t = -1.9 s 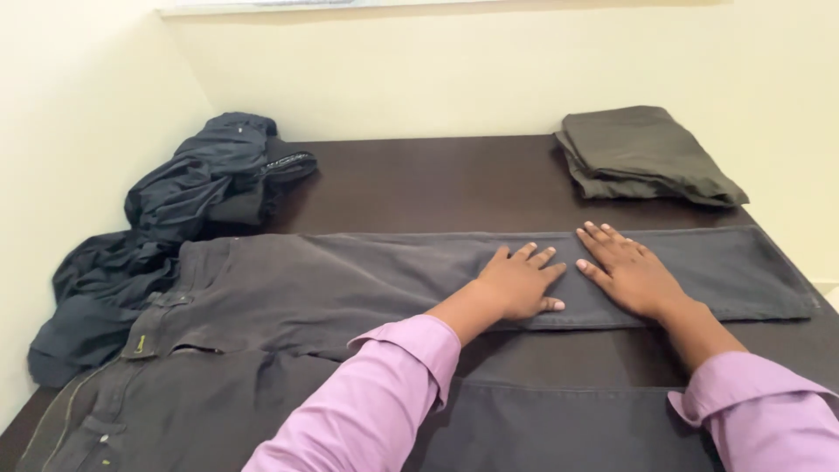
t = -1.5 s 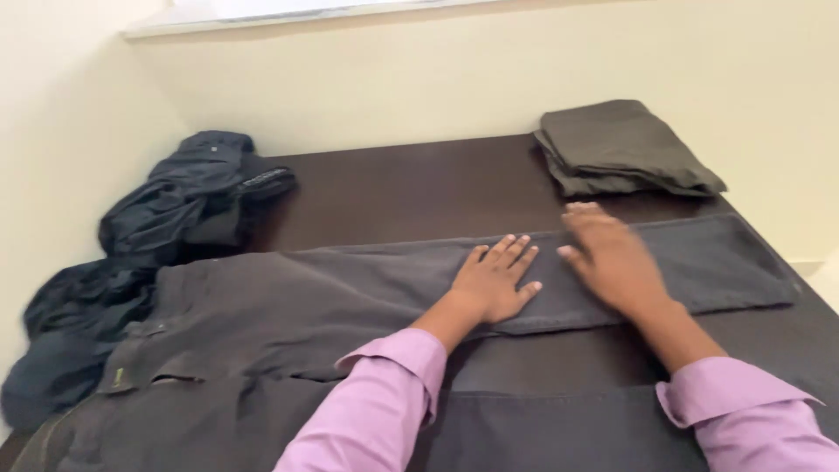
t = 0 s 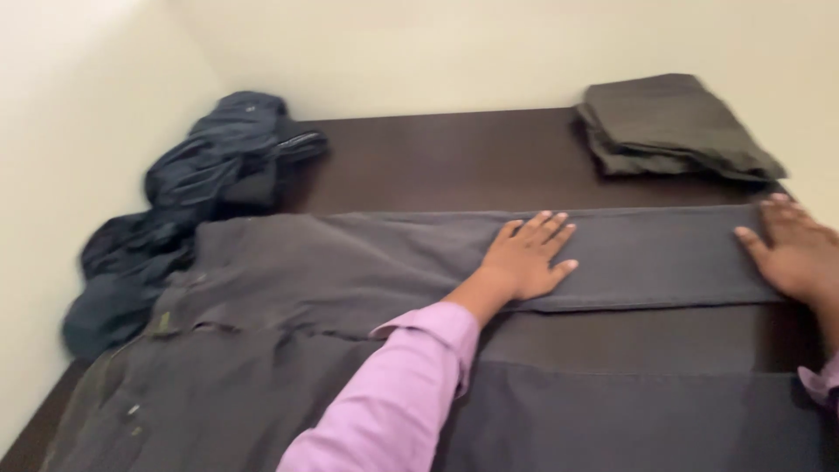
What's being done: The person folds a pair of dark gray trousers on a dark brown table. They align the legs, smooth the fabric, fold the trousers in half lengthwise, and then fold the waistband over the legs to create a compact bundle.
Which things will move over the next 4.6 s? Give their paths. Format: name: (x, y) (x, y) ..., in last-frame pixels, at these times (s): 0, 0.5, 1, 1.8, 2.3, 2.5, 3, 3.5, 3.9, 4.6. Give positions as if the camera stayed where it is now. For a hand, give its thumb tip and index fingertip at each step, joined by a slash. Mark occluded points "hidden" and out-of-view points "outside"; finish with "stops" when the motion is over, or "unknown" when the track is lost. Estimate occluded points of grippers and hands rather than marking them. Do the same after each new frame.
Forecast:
dark gray trousers: (387, 288) (422, 309) (392, 316) (401, 323) (399, 317) (406, 322) (415, 315) (420, 317) (417, 313) (414, 320)
left hand: (572, 264)/(568, 223) (419, 271)/(410, 263) (181, 280)/(183, 266) (238, 225)/(206, 225) (239, 224)/(236, 208) (322, 312)/(326, 304) (363, 339)/(359, 333) (378, 334)/(377, 324) (356, 337)/(366, 325) (374, 355)/(374, 341)

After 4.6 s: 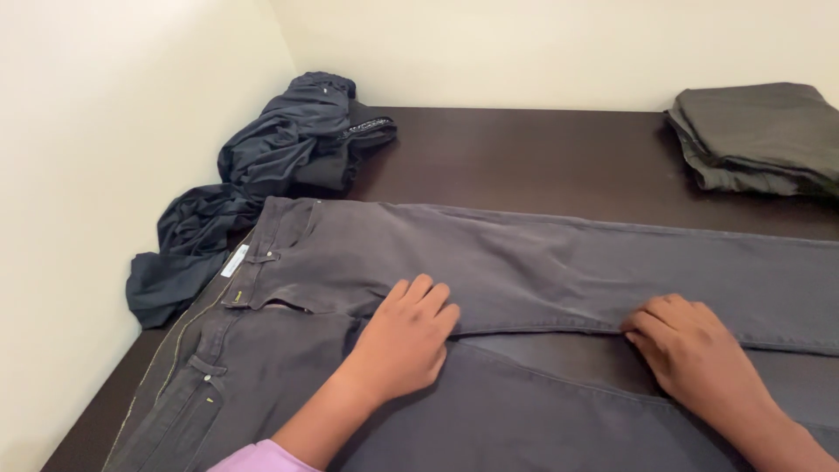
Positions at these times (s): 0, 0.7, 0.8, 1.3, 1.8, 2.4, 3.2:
dark gray trousers: (478, 312) (467, 309) (465, 311) (455, 307) (448, 305) (464, 315) (472, 312)
left hand: (440, 345)/(442, 331) (544, 331)/(544, 324) (547, 332)/(547, 325) (553, 336)/(550, 332) (553, 323)/(551, 316) (533, 269)/(532, 233) (529, 266)/(523, 227)
right hand: (626, 341)/(629, 325) (624, 328)/(626, 315) (623, 322)/(620, 299) (559, 282)/(538, 248) (562, 241)/(562, 202) (685, 245)/(689, 205) (757, 277)/(774, 229)

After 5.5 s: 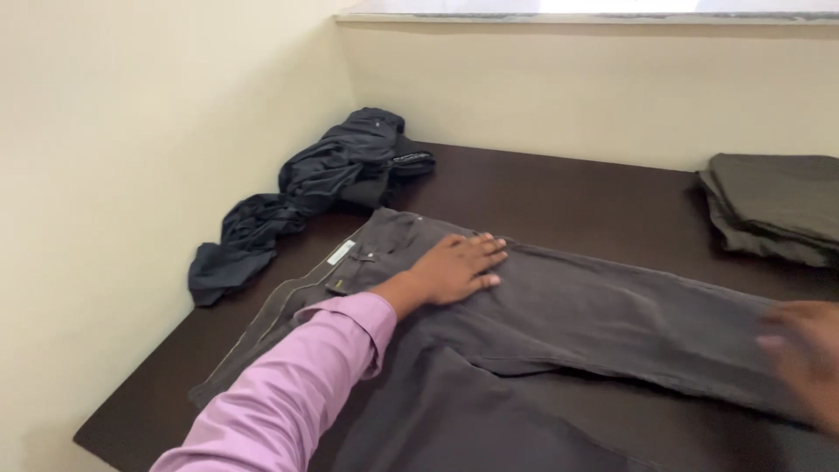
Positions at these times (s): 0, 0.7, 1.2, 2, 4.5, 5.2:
dark gray trousers: (531, 347) (515, 343) (490, 350) (491, 346) (519, 367) (509, 370)
left hand: (494, 281)/(500, 251) (402, 219)/(399, 216) (400, 232)/(405, 221) (443, 361)/(447, 355) (468, 352)/(476, 325) (549, 322)/(555, 285)

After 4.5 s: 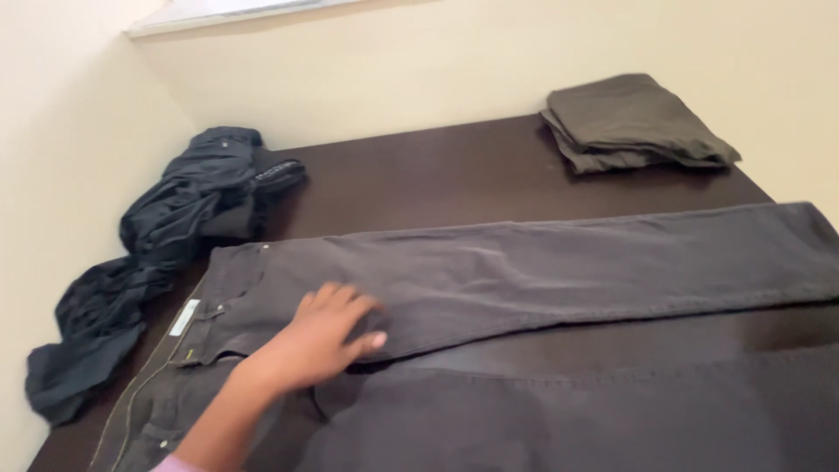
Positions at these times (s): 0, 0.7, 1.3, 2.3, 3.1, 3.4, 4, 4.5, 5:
dark gray trousers: (433, 334) (435, 339) (420, 314) (422, 344) (445, 329) (451, 321) (406, 322) (395, 341) (398, 336)
left hand: (379, 339)/(381, 310) (452, 281)/(448, 244) (547, 293)/(533, 251) (458, 328)/(445, 264) (435, 352)/(422, 271) (462, 337)/(462, 281) (508, 330)/(517, 321) (343, 297)/(339, 258) (186, 331)/(186, 307)
right hand: (782, 229)/(770, 196) (669, 235)/(685, 203) (732, 217)/(758, 196) (488, 284)/(480, 245) (721, 235)/(739, 201) unknown

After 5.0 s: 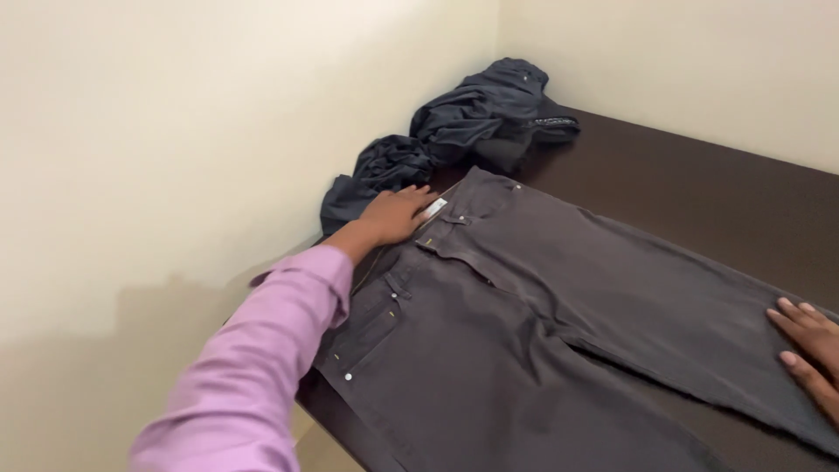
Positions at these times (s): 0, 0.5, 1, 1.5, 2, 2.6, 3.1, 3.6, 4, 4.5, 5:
dark gray trousers: (603, 334) (589, 333) (599, 319) (599, 318) (597, 324) (597, 312) (595, 317) (599, 316) (587, 310) (586, 305) (599, 313)
left hand: (430, 214)/(436, 195) (502, 267)/(494, 258) (492, 276)/(474, 268) (495, 269)/(489, 260) (494, 273)/(487, 267) (493, 268)/(488, 267) (463, 245)/(458, 245) (458, 238)/(452, 236) (457, 250)/(452, 249) (444, 233)/(450, 232) (458, 224)/(451, 223)
right hand: (782, 349)/(777, 310) (615, 307)/(611, 288) (493, 279)/(502, 262) (503, 270)/(509, 265) (502, 270)/(507, 266) (499, 282)/(507, 272) (504, 279)/(516, 279) (499, 272)/(509, 269) (468, 249)/(470, 241) (473, 243)/(475, 232) (477, 264)/(470, 256)

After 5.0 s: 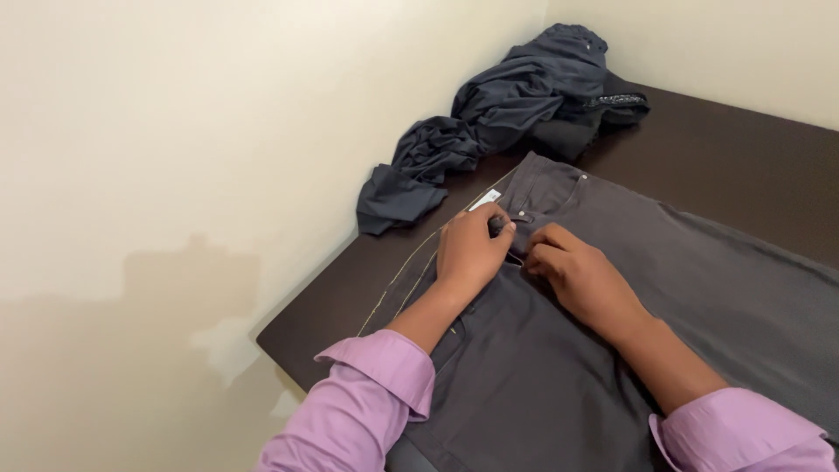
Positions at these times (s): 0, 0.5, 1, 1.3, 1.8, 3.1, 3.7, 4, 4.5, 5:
dark gray trousers: (688, 334) (694, 344) (685, 347) (681, 343) (680, 349) (710, 378) (747, 396) (738, 394) (751, 392) (760, 366)
left hand: (514, 226)/(504, 224) (504, 228)/(498, 225) (547, 293)/(534, 278) (546, 280)/(537, 274) (496, 244)/(489, 243) (530, 266)/(553, 245) (660, 395)/(656, 376) (645, 383)/(636, 365) (656, 369)/(651, 357) (657, 374)/(629, 353)
right hand: (537, 273)/(529, 264) (549, 282)/(545, 278) (553, 281)/(551, 268) (561, 287)/(569, 282) (570, 288)/(576, 285) outside outside outside outside (703, 405)/(717, 397)

